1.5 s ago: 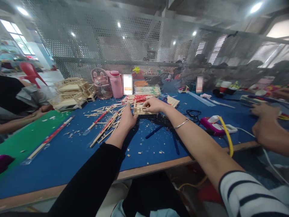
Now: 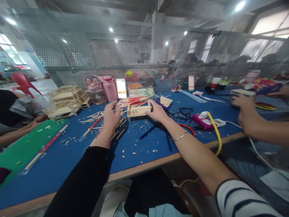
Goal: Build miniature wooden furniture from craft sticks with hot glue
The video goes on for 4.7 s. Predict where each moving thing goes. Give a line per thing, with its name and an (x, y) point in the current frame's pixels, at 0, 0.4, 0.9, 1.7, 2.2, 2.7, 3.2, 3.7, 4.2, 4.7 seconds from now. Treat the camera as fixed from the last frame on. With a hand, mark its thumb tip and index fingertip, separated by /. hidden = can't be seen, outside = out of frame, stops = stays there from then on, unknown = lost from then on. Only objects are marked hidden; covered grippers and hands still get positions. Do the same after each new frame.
thin wooden stick: hidden hidden hidden hidden hidden hidden hidden hidden (109, 111) (132, 105)
left hand: (120, 108)/(117, 102) (134, 115)/(136, 99) (133, 114)/(135, 99) (136, 113)/(136, 99) (109, 111)/(106, 116) (111, 132)/(108, 133) (107, 116)/(104, 123) (116, 126)/(117, 126) (106, 114)/(107, 111) (125, 111)/(126, 108)
right hand: (147, 112)/(148, 103) (148, 111)/(148, 104) (148, 111)/(147, 104) (148, 112)/(147, 103) (150, 112)/(148, 103) (149, 114)/(147, 105) (149, 114)/(147, 106) (148, 114)/(146, 107) (147, 114)/(145, 107) (140, 109)/(138, 107)

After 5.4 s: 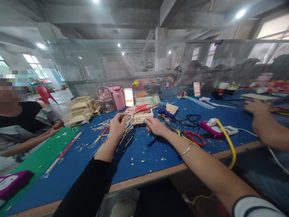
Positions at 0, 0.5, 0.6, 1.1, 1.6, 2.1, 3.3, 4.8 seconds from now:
thin wooden stick: (135, 118) (137, 123) (137, 122) (138, 124) (140, 122) (141, 122) (141, 121) (147, 118)
left hand: (127, 117)/(127, 116) (132, 119)/(129, 113) (132, 119)/(129, 114) (135, 125)/(129, 115) (137, 123)/(130, 114) (137, 123)/(131, 115) (137, 123)/(131, 115) (126, 124)/(126, 120)
right hand: (145, 121)/(146, 125) (144, 128)/(143, 127) (144, 127)/(143, 126) (145, 126)/(145, 126) (144, 123)/(144, 125) (145, 125)/(144, 126) (145, 124)/(145, 126) (151, 121)/(151, 122)

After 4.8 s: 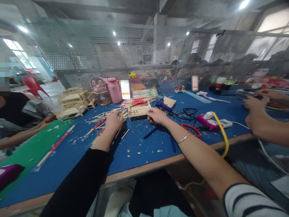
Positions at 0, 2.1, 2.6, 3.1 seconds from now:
thin wooden stick: (144, 112) (136, 113) stops
left hand: (121, 117)/(122, 113) (133, 113)/(131, 111) unknown
right hand: (147, 114)/(148, 115) (142, 115)/(141, 117) stops

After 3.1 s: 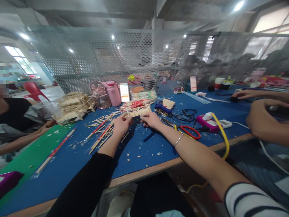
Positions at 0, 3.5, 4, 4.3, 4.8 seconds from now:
thin wooden stick: (136, 116) (136, 116) (136, 116) (136, 116) (134, 121)
right hand: (141, 118)/(140, 120) (140, 119)/(140, 121) (140, 120)/(140, 122) (140, 120)/(140, 121) (148, 107)/(148, 109)

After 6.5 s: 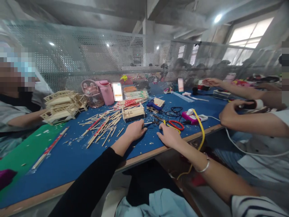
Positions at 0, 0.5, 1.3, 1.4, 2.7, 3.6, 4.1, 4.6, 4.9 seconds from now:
thin wooden stick: (147, 124) (144, 118) (140, 116) (140, 116) (141, 118) (131, 114) stops
blue-handled cutting pliers: (158, 125) (155, 119) (150, 119) (150, 119) (149, 123) (152, 123) (149, 129) stops
left hand: (146, 129)/(143, 128) (145, 124)/(144, 124) (141, 118)/(143, 121) (141, 118)/(143, 121) (142, 119)/(140, 128) (135, 115)/(134, 121) (131, 114)/(131, 119) (124, 106)/(124, 102) (128, 117)/(126, 103)
right hand: (158, 134)/(160, 131) (154, 125)/(152, 119) (157, 128)/(149, 118) (157, 128)/(149, 118) (152, 127)/(151, 125) (150, 126)/(155, 116) (134, 119)/(134, 119) (133, 116)/(133, 117) (134, 113)/(133, 114)

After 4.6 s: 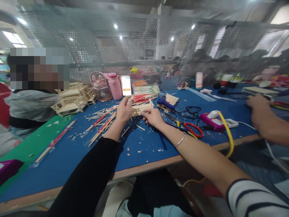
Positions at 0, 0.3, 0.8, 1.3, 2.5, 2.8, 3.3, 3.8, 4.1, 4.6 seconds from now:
thin wooden stick: (138, 112) (139, 110) (139, 110) (139, 110) (143, 109) (143, 107) (143, 106) (139, 111) stops
left hand: (131, 101)/(131, 96) (135, 114)/(134, 98) (138, 115)/(138, 98) (130, 112)/(120, 94) (145, 112)/(140, 99) (146, 113)/(140, 101) (137, 106)/(138, 100) (135, 114)/(133, 98) (138, 115)/(138, 99) (139, 113)/(139, 98)
right hand: (141, 113)/(141, 114) (142, 110)/(141, 111) (142, 112)/(141, 113) (145, 111)/(144, 111) (149, 103)/(150, 105) (151, 104)/(152, 105) (148, 104)/(150, 106) (143, 113)/(144, 111) (140, 113)/(141, 112) (140, 112)/(139, 113)

